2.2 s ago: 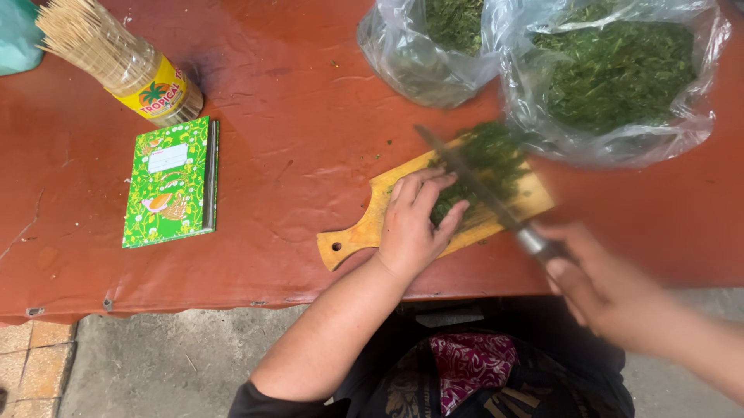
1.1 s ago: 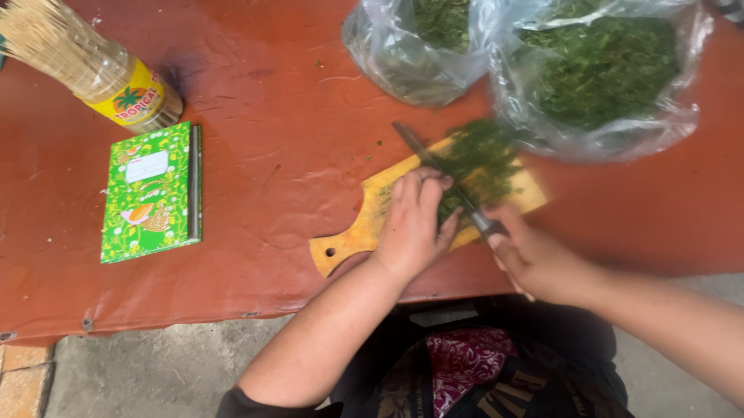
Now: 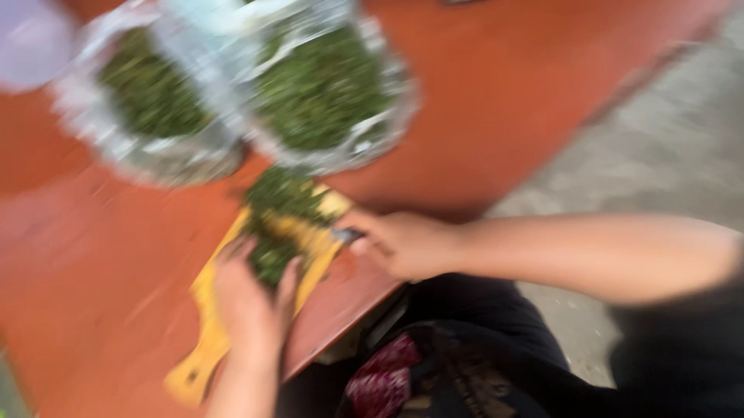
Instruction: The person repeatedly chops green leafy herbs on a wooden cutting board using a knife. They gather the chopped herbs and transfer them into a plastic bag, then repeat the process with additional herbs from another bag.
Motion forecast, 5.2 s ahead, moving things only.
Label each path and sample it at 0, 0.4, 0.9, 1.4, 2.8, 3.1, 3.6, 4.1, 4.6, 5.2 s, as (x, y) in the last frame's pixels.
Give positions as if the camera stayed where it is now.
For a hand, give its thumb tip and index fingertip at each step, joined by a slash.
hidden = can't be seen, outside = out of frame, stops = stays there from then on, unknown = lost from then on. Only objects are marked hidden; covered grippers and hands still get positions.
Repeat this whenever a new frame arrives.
kitchen knife with dark handle: (330, 231) (330, 245) (331, 246) (340, 244) (345, 233) (319, 239) (331, 241) (326, 236) (327, 213) (343, 233)
left hand: (297, 261)/(251, 238) (290, 265)/(265, 247) (291, 266)/(279, 252) (302, 262)/(279, 246) (280, 254)/(265, 245) (283, 255)/(273, 246) (298, 260)/(276, 249) (301, 255)/(275, 241) (279, 259)/(261, 246) (282, 260)/(273, 250)
right hand: (356, 251)/(340, 230) (398, 268)/(370, 240) (384, 268)/(361, 247) (383, 263)/(368, 241) (415, 255)/(391, 230) (368, 258)/(353, 239) (380, 256)/(364, 238) (371, 255)/(357, 237) (380, 236)/(362, 215) (400, 252)/(381, 230)

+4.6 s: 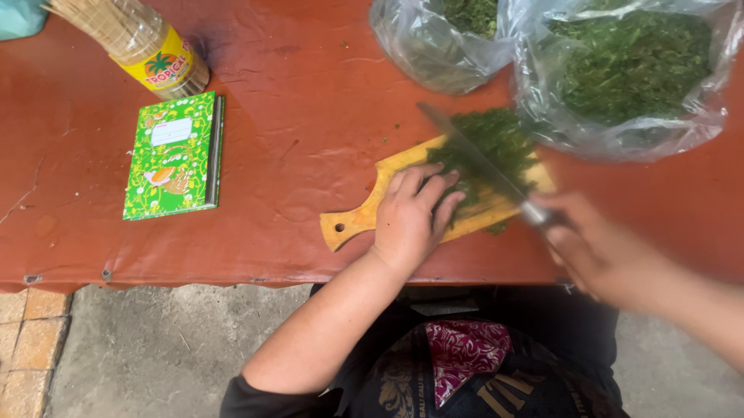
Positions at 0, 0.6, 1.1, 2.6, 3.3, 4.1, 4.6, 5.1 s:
kitchen knife with dark handle: (507, 187) (505, 213) (478, 190) (514, 207) (519, 220) (475, 191) (492, 210) (486, 207)
left hand: (457, 195)/(454, 175) (456, 198)/(458, 184) (468, 207)/(452, 171) (462, 190)/(444, 173) (459, 192)/(444, 183) (461, 198)/(438, 172) (462, 202)/(441, 174) (465, 204)/(441, 175)
right hand: (546, 239)/(535, 210) (553, 265)/(540, 234) (513, 230)/(501, 203) (572, 268)/(556, 229) (578, 280)/(563, 241) (510, 236)/(499, 206) (527, 251)/(515, 221) (521, 248)/(512, 223)

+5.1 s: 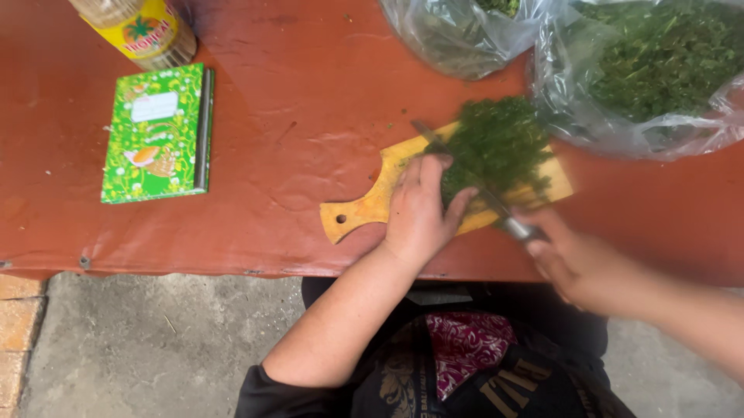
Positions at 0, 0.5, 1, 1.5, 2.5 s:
kitchen knife with dark handle: (491, 199) (488, 194) (506, 186) (503, 204) (491, 197)
left hand: (470, 195)/(447, 164) (462, 189)/(439, 154) (465, 200)/(438, 155) (456, 192)/(447, 173) (456, 193)/(443, 169)
right hand: (525, 242)/(515, 215) (517, 237)/(507, 208) (556, 239)/(541, 204) (555, 256)/(543, 222) (533, 241)/(521, 211)

